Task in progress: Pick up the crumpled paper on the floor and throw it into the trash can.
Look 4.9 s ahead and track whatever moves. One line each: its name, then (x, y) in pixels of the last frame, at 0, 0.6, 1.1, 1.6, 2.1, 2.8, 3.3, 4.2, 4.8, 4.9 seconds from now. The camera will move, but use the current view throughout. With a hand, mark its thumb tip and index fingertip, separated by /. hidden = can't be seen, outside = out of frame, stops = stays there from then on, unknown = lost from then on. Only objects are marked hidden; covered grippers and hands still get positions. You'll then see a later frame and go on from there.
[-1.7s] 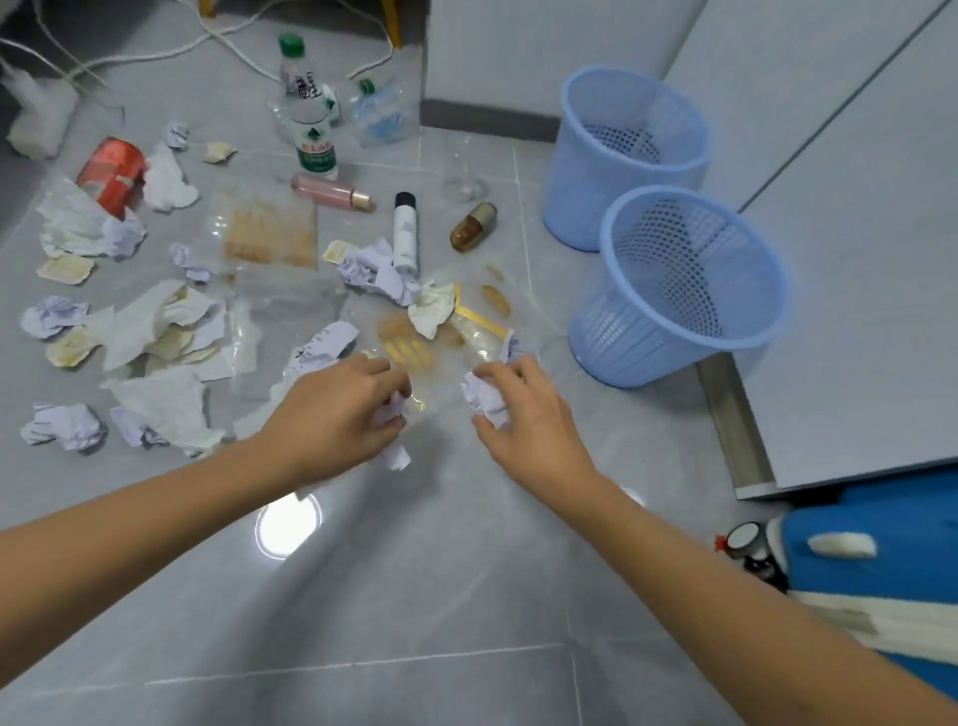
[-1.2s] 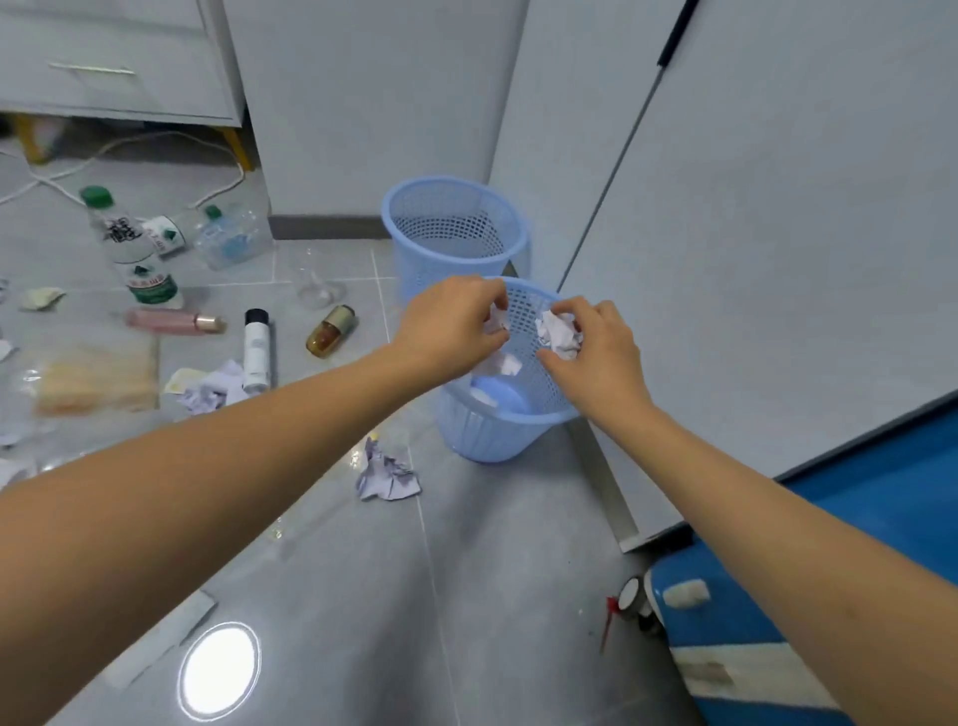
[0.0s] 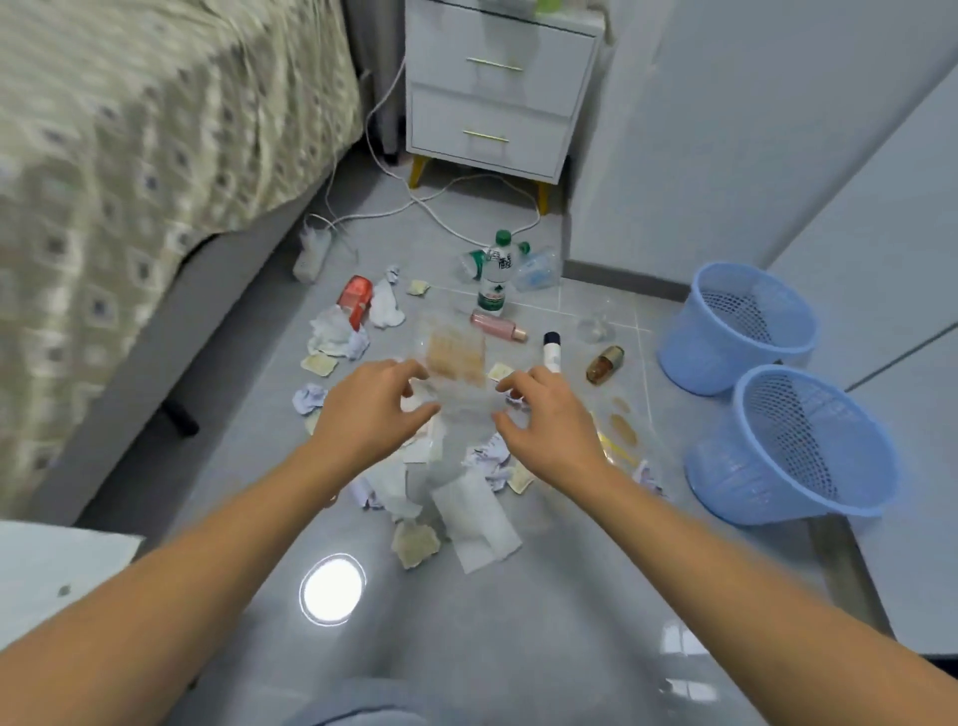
flat white tissue: (474, 519) (474, 519) (485, 541) (479, 518) (653, 373) (800, 467) hidden hidden hidden hidden
crumpled paper with writing: (488, 460) (488, 460) (484, 477) (497, 469) (673, 351) (782, 449) hidden hidden hidden hidden
crumpled lavender paper: (647, 477) (647, 477) (647, 477) (647, 477) (647, 477) (647, 477) (647, 491) (662, 486) (871, 422) (815, 467)
small pale yellow wrapper: (518, 476) (518, 476) (518, 476) (518, 476) (518, 476) (518, 476) (518, 476) (580, 472) (833, 422) hidden
left hand: (439, 401)/(429, 377) (475, 438)/(465, 416) (463, 537)/(468, 504) (460, 497)/(469, 494) (626, 354)/(636, 353) (784, 412)/(790, 397) (560, 479)/(559, 462) (565, 490)/(568, 472) (804, 416)/(806, 396) (790, 426)/(786, 402)
right hand: (497, 411)/(499, 393) (519, 459)/(512, 434) (508, 489)/(483, 458) (503, 485)/(495, 455) (684, 378)/(699, 347) (850, 420)/(858, 399) (653, 509)/(656, 481) (654, 504)/(672, 471) (847, 433)/(888, 414) (850, 435)/(880, 415)

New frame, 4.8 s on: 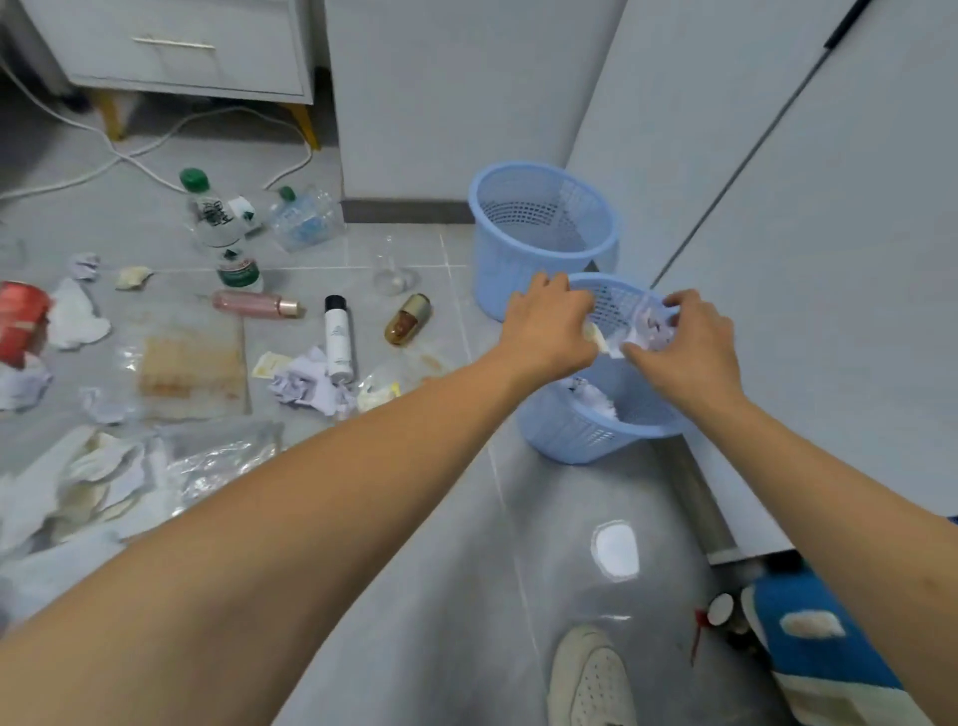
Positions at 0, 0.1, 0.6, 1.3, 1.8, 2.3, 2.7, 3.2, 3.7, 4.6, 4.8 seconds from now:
crumpled lavender paper: (648, 325) (605, 393) hidden hidden hidden hidden hidden hidden hidden hidden hidden
pale yellow paper scrap: hidden hidden hidden (108, 674) (130, 682) (268, 431) (592, 322) hidden hidden hidden hidden
pale yellow paper scrap: (112, 643) (112, 643) (112, 643) (120, 663) (125, 673) (273, 406) (644, 309) hidden hidden hidden hidden
wrinkled white tissue with lavender paper: (52, 576) (52, 576) (52, 576) (52, 576) (52, 576) (52, 576) (52, 576) (52, 576) (81, 584) (178, 506) (324, 394)
clear plastic bag: (222, 461) (222, 461) (222, 461) (222, 461) (222, 461) (222, 461) (222, 461) (222, 461) (197, 504) (265, 428) (403, 349)
left hand: (584, 336)/(584, 310) (571, 352)/(564, 323) (260, 497)/(256, 474) (148, 722)/(133, 663) (149, 694)/(121, 696) (276, 445)/(272, 421) (593, 325)/(585, 303) (304, 458)/(298, 447) (95, 618)/(71, 560) (157, 509)/(168, 489) (302, 397)/(313, 377)
right hand: (631, 344)/(667, 309) (635, 343)/(660, 312) (332, 426)/(318, 397) (198, 654)/(170, 630) (218, 633)/(211, 625) (340, 404)/(339, 392) (633, 325)/(637, 309) (357, 411)/(349, 397) (201, 564)/(171, 479) (280, 448)/(254, 437) (419, 360)/(399, 332)

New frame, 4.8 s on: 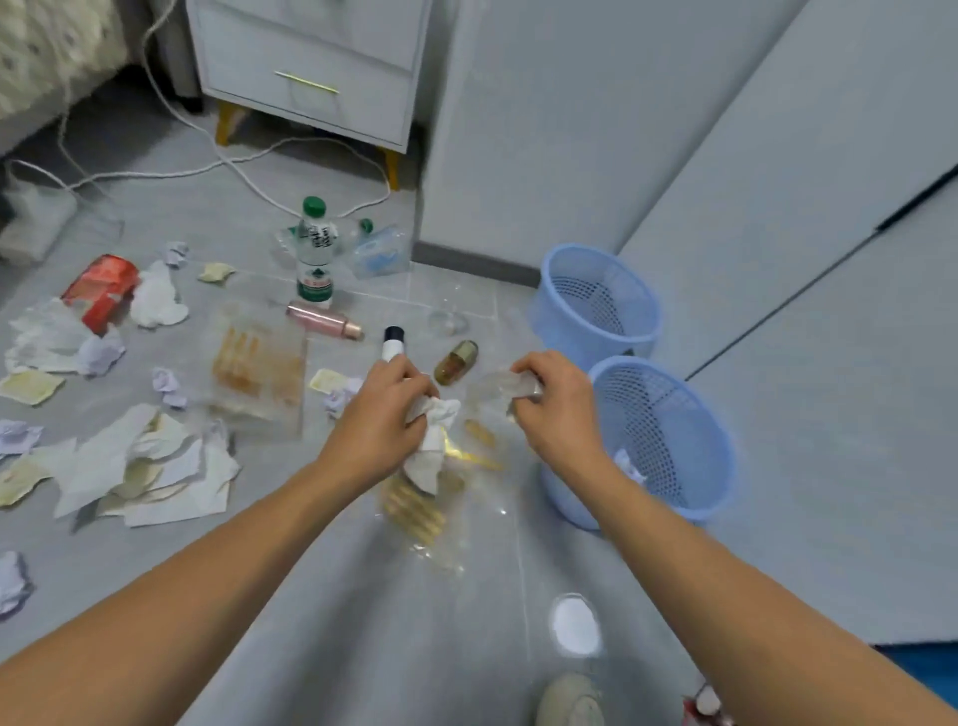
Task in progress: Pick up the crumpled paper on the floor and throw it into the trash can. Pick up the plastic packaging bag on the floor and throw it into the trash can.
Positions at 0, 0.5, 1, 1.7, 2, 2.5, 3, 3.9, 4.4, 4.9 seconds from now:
wrinkled white tissue with lavender paper: (436, 419) (674, 415) (628, 435) hidden hidden hidden hidden hidden hidden hidden
clear plastic bag: (501, 392) (696, 410) (678, 429) (655, 454) (655, 454) (655, 454) (655, 454) (655, 454) (655, 454) hidden
crumpled cream tissue: (425, 464) (425, 464) (425, 464) (435, 446) (428, 461) (547, 403) (682, 456) (653, 501) stops
small crumpled lavender paper: (403, 424) (403, 424) (403, 424) (416, 444) (401, 458) hidden hidden (643, 464) stops
clear packaging bag with gold print: (442, 486) (442, 486) (442, 486) (442, 486) (442, 486) (442, 486) (442, 486) (467, 483) (463, 507) (418, 459)
left hand: (415, 418)/(429, 402) (666, 408)/(669, 396) (602, 412)/(608, 398) (429, 464)/(420, 428) (415, 466)/(408, 448) (481, 422)/(479, 423) (712, 421)/(687, 406) (428, 462)/(425, 432) (419, 458)/(410, 446) (348, 420)/(351, 415)
right hand: (524, 407)/(513, 379) (712, 442)/(701, 426) (651, 408)/(643, 395) (440, 474)/(438, 437) (449, 462)/(445, 454) (577, 419)/(573, 416) (715, 457)/(723, 428) (537, 516)/(528, 488) (534, 516)/(548, 488) (491, 477)/(492, 451)

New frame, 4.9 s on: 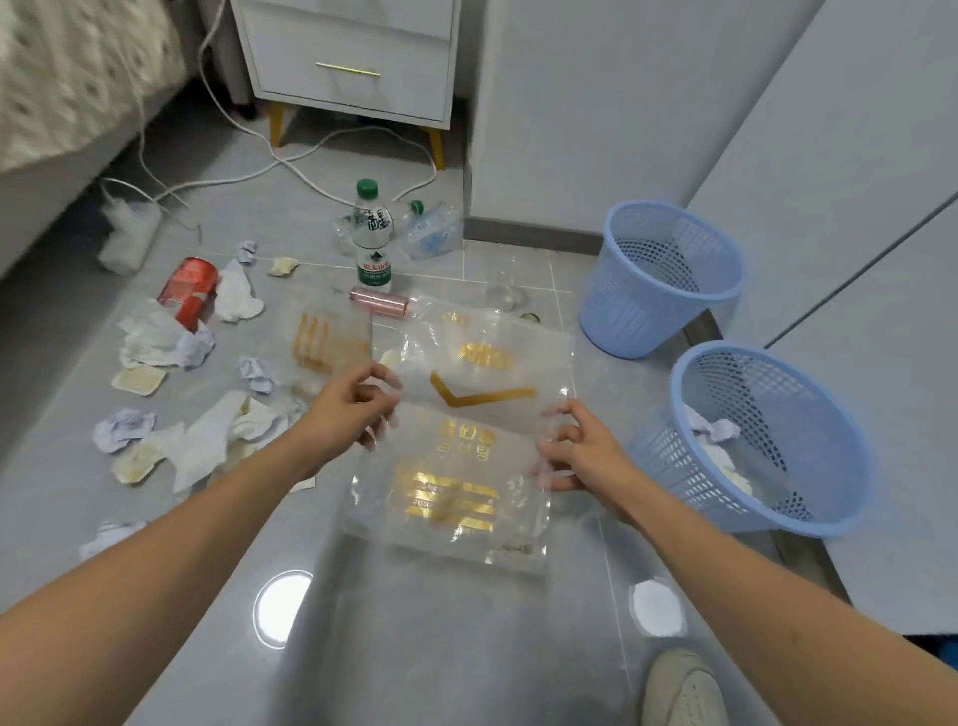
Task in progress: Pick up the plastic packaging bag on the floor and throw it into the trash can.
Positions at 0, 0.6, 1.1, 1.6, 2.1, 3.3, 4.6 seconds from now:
clear packaging bag with gold print: (467, 434) (355, 463) (335, 465) (344, 411) (338, 435) (743, 451) (743, 473)
left hand: (394, 398)/(396, 393) (250, 406)/(286, 404) (274, 350)/(267, 316) (302, 412)/(305, 387) (261, 409)/(304, 397) (720, 460)/(730, 415) (743, 445)/(715, 426)
right hand: (544, 448)/(542, 421) (474, 412)/(448, 415) (378, 438)/(384, 429) (402, 404)/(395, 391) (422, 402)/(385, 404) (746, 466)/(759, 432) (786, 468)/(772, 439)

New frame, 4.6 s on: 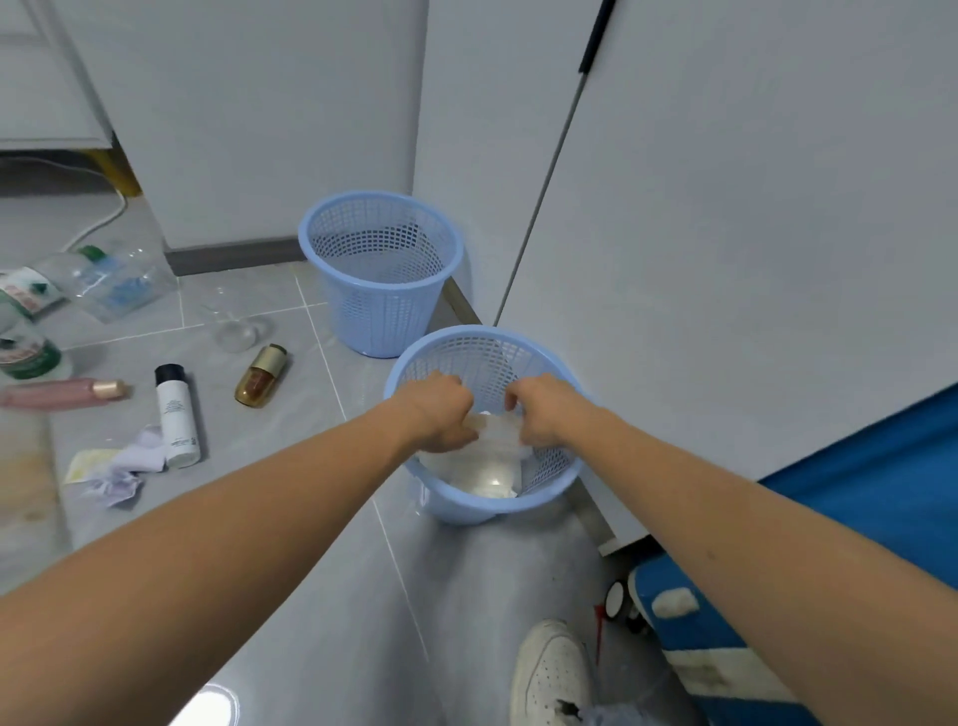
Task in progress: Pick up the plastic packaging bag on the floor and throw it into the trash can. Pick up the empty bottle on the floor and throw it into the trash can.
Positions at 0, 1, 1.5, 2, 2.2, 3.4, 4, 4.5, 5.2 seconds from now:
clear packaging bag with gold print: (486, 454) (465, 427) stops
green-capped water bottle with black lettering: (21, 347) (21, 347) (21, 347) (21, 347) (21, 347) (92, 177) (355, 191) (348, 220) (339, 258)
small clear plastic bottle: (233, 322) (233, 322) (233, 322) (233, 322) (233, 322) (224, 215) (391, 238) (389, 287) (388, 291)
left hand: (476, 429)/(455, 415) outside outside outside outside (60, 100)/(64, 85) (339, 144)/(349, 140) (348, 222)/(353, 220) (127, 309)/(123, 309)
right hand: (521, 434)/(508, 408) outside outside outside (9, 201)/(35, 183) (210, 200)/(221, 171) (390, 225)/(398, 205) (387, 284)/(397, 265) (223, 311)/(231, 299)

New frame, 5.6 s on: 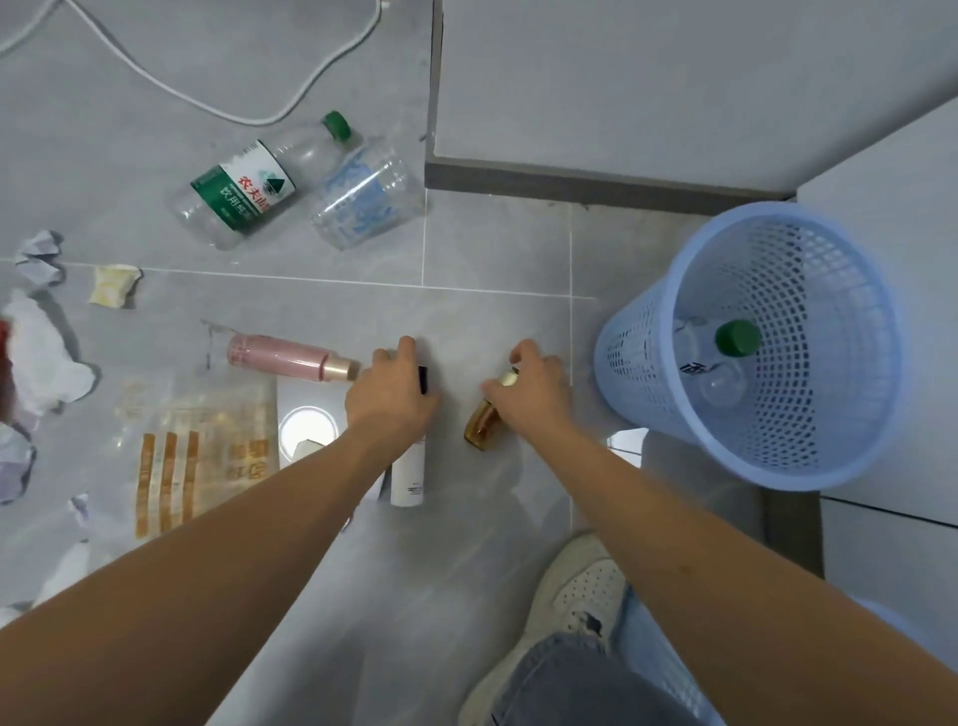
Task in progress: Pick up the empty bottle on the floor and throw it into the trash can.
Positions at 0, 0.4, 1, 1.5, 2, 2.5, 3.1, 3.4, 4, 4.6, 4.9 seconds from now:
white bottle with black cap: (409, 446) (474, 356) (873, 252) (765, 287) (701, 308) stops
small amber bottle with gold cap: (489, 412) (542, 406) (879, 321) (751, 342) (742, 324) stops
green-capped water bottle: (257, 181) (257, 181) (257, 181) (257, 181) (257, 181) (257, 181) (282, 152) (278, 178) outside (813, 398) (766, 409)
clear plastic container with blue print: (364, 196) (364, 196) (364, 196) (364, 196) (364, 196) (364, 196) (364, 213) (402, 238) (925, 340) (814, 345) (797, 348)
left hand: (431, 382)/(408, 360) (504, 362)/(479, 343) (956, 254)/outside (770, 317)/(773, 304) (276, 239)/(281, 198) (200, 144)/(198, 116) (277, 191)/(262, 134) (267, 231)/(243, 130) outside (830, 444)/(849, 362) (748, 426)/(781, 380)
right hand: (491, 382)/(511, 363) (514, 426)/(549, 405) (880, 323)/(908, 308) (767, 336)/(767, 337) (522, 311)/(508, 265) (392, 219)/(341, 153) (416, 221)/(381, 170) (409, 280)/(424, 176) outside (804, 382)/(858, 296) (790, 385)/(839, 297)

